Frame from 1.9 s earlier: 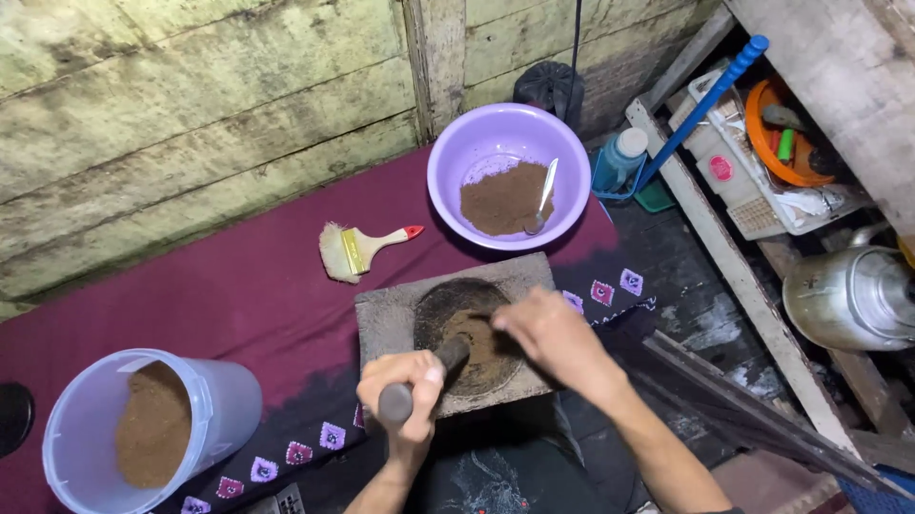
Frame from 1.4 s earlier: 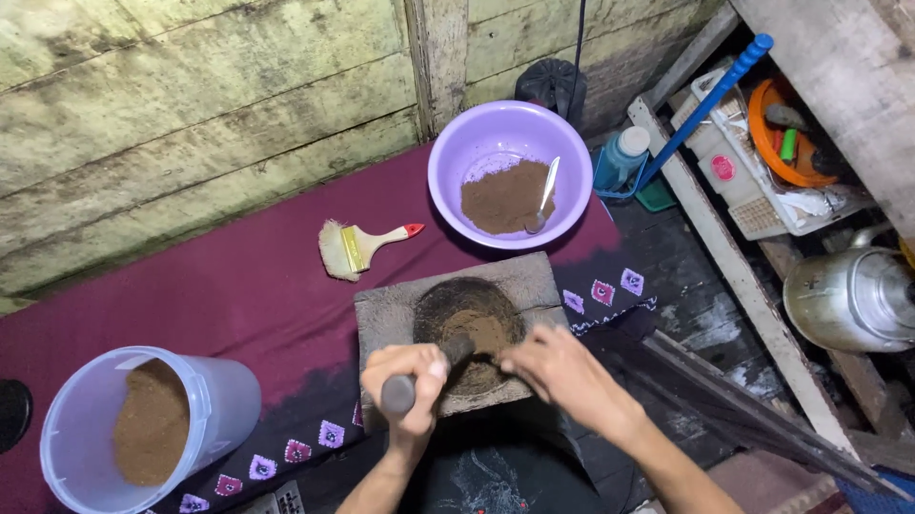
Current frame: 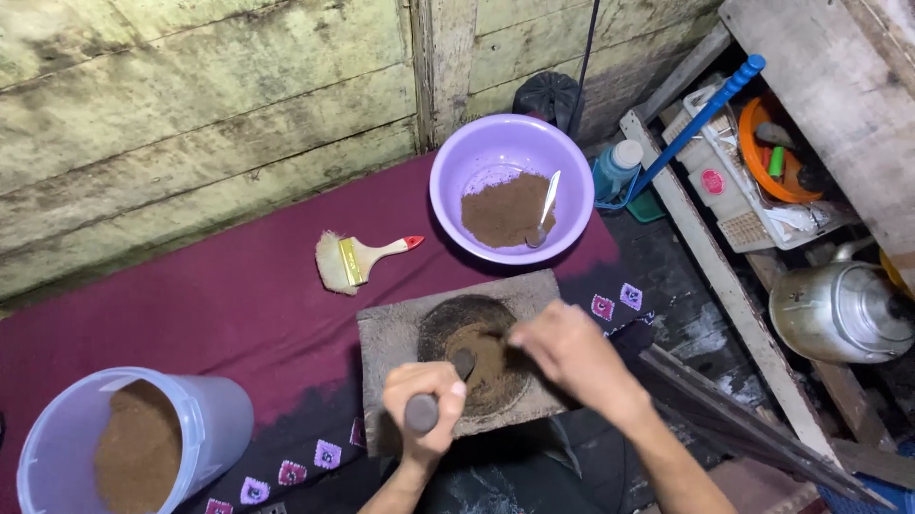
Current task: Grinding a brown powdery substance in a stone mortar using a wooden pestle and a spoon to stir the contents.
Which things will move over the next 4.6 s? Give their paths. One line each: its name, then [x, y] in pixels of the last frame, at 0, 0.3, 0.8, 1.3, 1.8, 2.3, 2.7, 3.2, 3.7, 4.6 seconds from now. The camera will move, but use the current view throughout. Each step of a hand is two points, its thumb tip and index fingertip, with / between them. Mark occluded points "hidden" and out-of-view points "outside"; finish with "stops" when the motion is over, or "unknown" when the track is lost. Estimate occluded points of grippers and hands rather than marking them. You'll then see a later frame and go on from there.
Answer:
dark wooden pestle: [443, 387] [441, 371] [436, 375] [434, 369] [440, 368] [432, 361] [439, 377] [432, 368] [442, 381] [446, 384]
dark dusty metal spoon: [505, 337] [507, 367] [518, 323] [506, 369] [517, 323] [509, 369] [508, 335] [500, 376] [514, 323] [518, 324]
left hand: [461, 382]/[438, 417] [464, 366]/[448, 399] [460, 377]/[429, 404] [455, 361]/[437, 396] [468, 374]/[445, 402] [449, 350]/[436, 386] [466, 386]/[443, 411] [449, 364]/[433, 397] [464, 382]/[447, 412] [468, 387]/[448, 418]
right hand: [514, 344]/[510, 342] [524, 380]/[517, 367] [544, 314]/[538, 312] [523, 391]/[515, 375] [536, 311]/[534, 308] [524, 384]/[521, 365] [530, 328]/[522, 320] [515, 399]/[511, 377] [535, 318]/[532, 312] [536, 318]/[531, 312]

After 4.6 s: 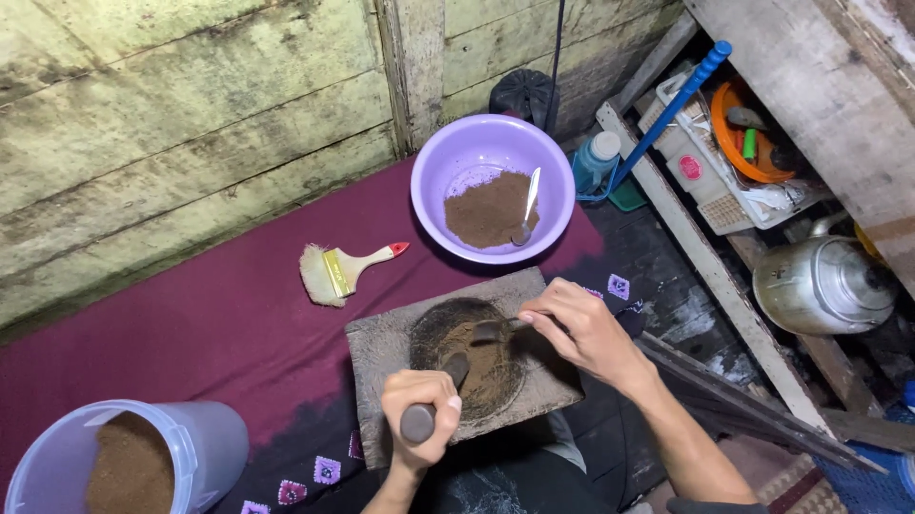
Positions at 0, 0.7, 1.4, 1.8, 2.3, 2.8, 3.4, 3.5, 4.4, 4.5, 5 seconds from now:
dark wooden pestle: [439, 393] [423, 380] [427, 381] [428, 393] [417, 389] [426, 385] [415, 387] [413, 398] [430, 402] [436, 413] [449, 428]
dark dusty metal spoon: [508, 326] [495, 375] [499, 378] [504, 344] [493, 351] [501, 330] [490, 388] [490, 368] [489, 380] [501, 352] [499, 370]
left hand: [461, 395]/[443, 427] [436, 378]/[422, 417] [437, 375]/[436, 405] [449, 390]/[426, 428] [425, 382]/[419, 420] [455, 389]/[433, 420] [429, 380]/[419, 415] [429, 399]/[405, 437] [450, 392]/[423, 431] [464, 413]/[434, 458] [465, 417]/[446, 465]
right hand: [525, 318]/[519, 312] [503, 389]/[506, 381] [513, 398]/[506, 372] [522, 345]/[515, 331] [507, 375]/[496, 356] [517, 326]/[512, 317] [491, 405]/[495, 389] [494, 366]/[497, 365] [501, 381]/[510, 384] [509, 343]/[513, 345] [505, 381]/[504, 378]

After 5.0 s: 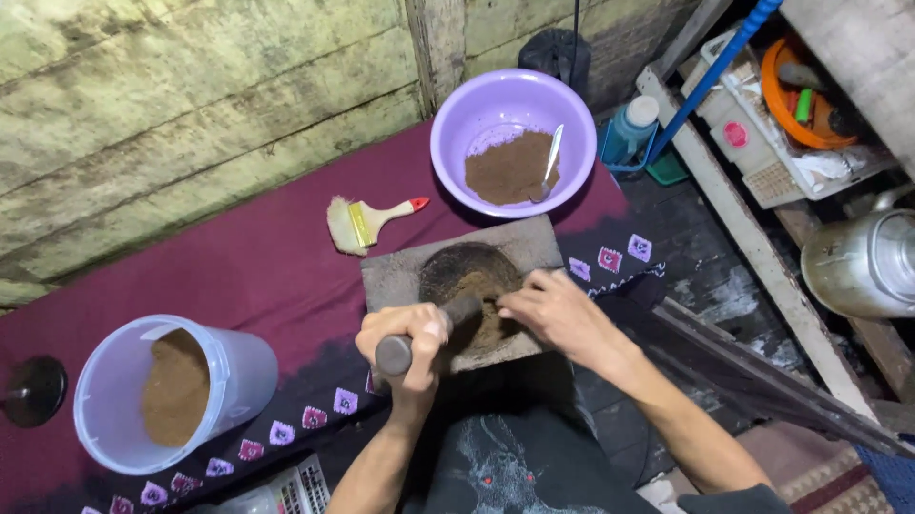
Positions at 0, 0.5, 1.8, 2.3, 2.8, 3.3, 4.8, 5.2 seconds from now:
dark dusty metal spoon: [499, 301] [510, 299] [493, 290] [495, 321] [485, 300] [499, 304] [490, 299] [518, 294]
left hand: [450, 318]/[431, 362] [448, 332]/[432, 370] [434, 337]/[432, 366] [436, 319]/[418, 361] [434, 340]/[425, 379] [434, 331]/[414, 370] [432, 327]/[419, 373] [429, 306]/[421, 347]
right hand: [504, 311]/[504, 310] [510, 296]/[513, 297] [493, 293]/[494, 289] [502, 323]/[504, 326] [489, 303]/[495, 312] [503, 301]/[510, 304] [499, 308]/[496, 307] [534, 295]/[529, 292]

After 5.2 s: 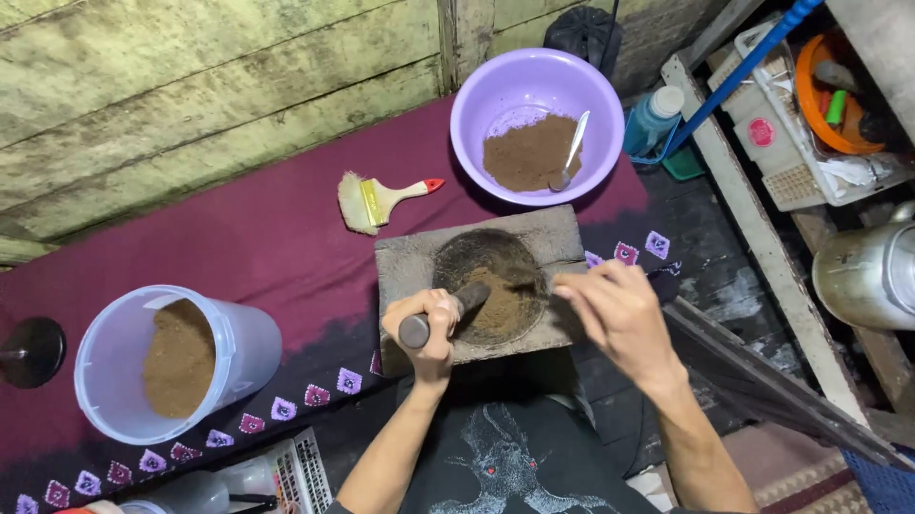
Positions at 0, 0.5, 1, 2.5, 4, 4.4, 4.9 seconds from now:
dark wooden pestle: [448, 311] [448, 309] [427, 306] [411, 312] [441, 323] [437, 322] [444, 317]
dark dusty metal spoon: [545, 287] [553, 268] [544, 284] [490, 337] [503, 277] [502, 288] [516, 292]
left hand: [454, 295]/[442, 336] [450, 292]/[441, 336] [411, 291]/[406, 329] [393, 298]/[394, 347] [448, 316]/[441, 351] [436, 317]/[433, 368] [448, 303]/[449, 348]
right hand: [562, 289]/[556, 286] [585, 271]/[579, 273] [558, 278]/[555, 277] [498, 331]/[499, 327] [527, 280]/[512, 277] [523, 303]/[512, 299] [527, 290]/[527, 290]

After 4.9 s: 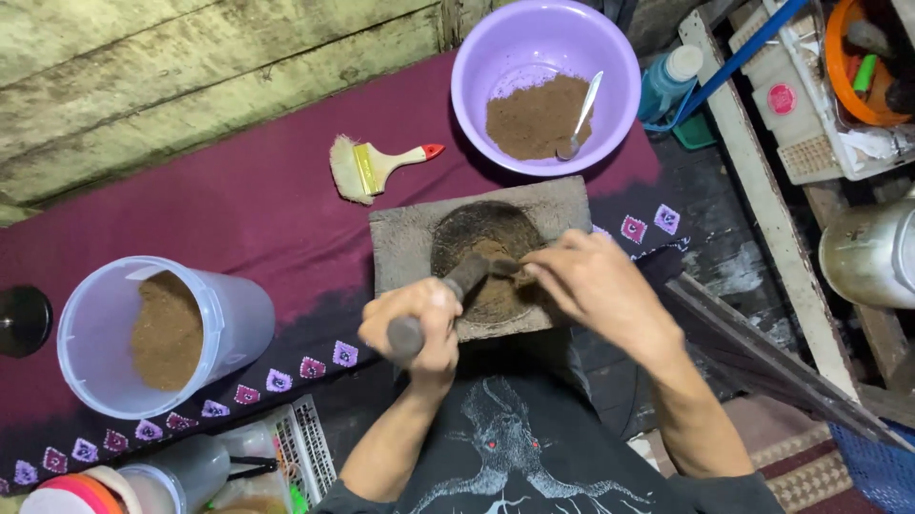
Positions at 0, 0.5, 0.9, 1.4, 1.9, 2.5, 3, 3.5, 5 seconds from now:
dark dusty metal spoon: [520, 268] [529, 262] [510, 261] [525, 258] [527, 275] [533, 224] [532, 256] [511, 295] [512, 265]
left hand: [448, 283]/[448, 331] [451, 280]/[449, 324] [431, 317]/[432, 364] [449, 301]/[453, 340] [439, 274]/[441, 317] [449, 278]/[438, 322] [450, 271]/[451, 315] [449, 265]/[449, 309] [457, 313]/[436, 360]
right hand: [532, 267]/[532, 267] [554, 275]/[536, 262] [533, 268]/[518, 270] [540, 257]/[535, 258] [554, 293]/[534, 286] [552, 228]/[546, 221] [539, 270]/[538, 269] [535, 324]/[518, 303] [526, 274]/[519, 274]

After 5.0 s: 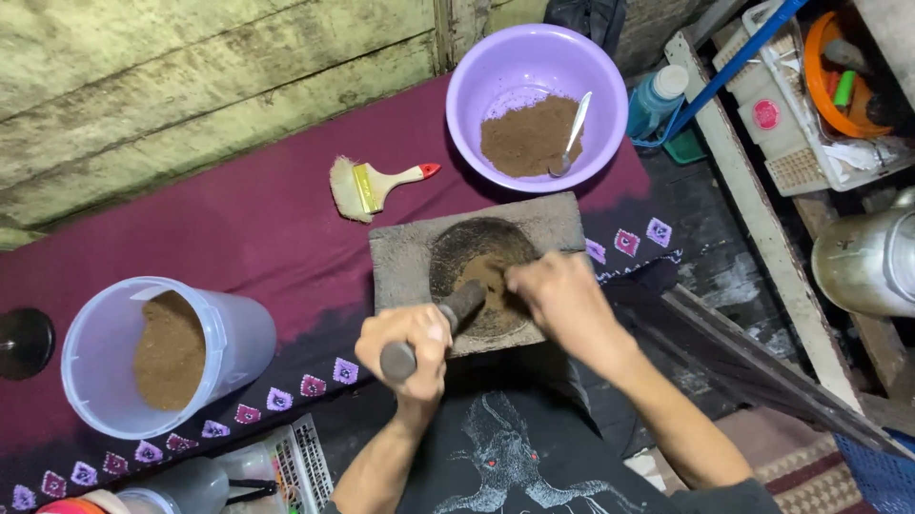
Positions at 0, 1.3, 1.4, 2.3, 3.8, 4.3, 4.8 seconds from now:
dark wooden pestle: [439, 324] [453, 304] [449, 305] [441, 307] [441, 311] [417, 309] [421, 309]
dark dusty metal spoon: [508, 276] [523, 320] [506, 327] [516, 231] [526, 258] stops
left hand: [453, 321]/[433, 368] [470, 293]/[454, 328] [465, 290]/[446, 332] [444, 291]/[438, 336] [451, 303]/[440, 345] [387, 285]/[382, 326] [376, 281]/[381, 323]
right hand: [521, 284]/[514, 284] [548, 326]/[539, 323] [518, 341]/[509, 336] [540, 245]/[527, 240] [538, 244]/[542, 246] [510, 259]/[511, 258] [511, 256]/[514, 260]

